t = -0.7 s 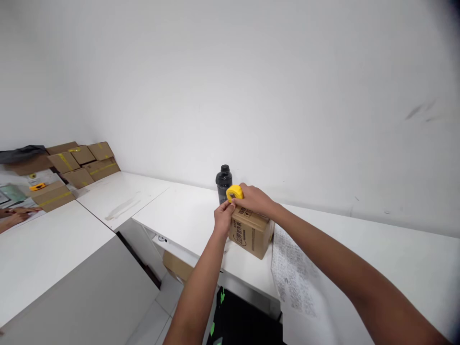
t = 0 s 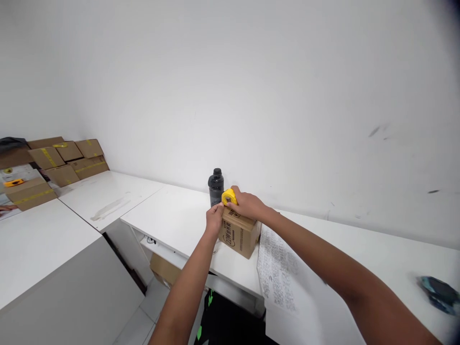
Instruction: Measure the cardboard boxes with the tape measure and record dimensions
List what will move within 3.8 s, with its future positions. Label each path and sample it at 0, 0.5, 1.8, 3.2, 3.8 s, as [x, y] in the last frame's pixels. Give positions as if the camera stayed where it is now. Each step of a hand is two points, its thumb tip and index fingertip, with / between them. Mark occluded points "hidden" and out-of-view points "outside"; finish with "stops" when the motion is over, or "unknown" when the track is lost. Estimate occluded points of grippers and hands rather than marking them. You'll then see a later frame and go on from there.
yellow tape measure: [229, 197] [238, 203] [235, 193] [225, 199] [217, 216]
small printed cardboard box with yellow tape: [240, 230] [240, 230] [237, 232] [236, 231] [217, 245]
left hand: [224, 203]/[227, 206] [223, 202]/[226, 203] [226, 207]/[213, 196] [222, 209]/[219, 201] [191, 231]/[196, 230]
right hand: [228, 204]/[230, 194] [238, 212]/[240, 201] [232, 196]/[238, 186] [225, 204]/[225, 189] [215, 221]/[216, 204]

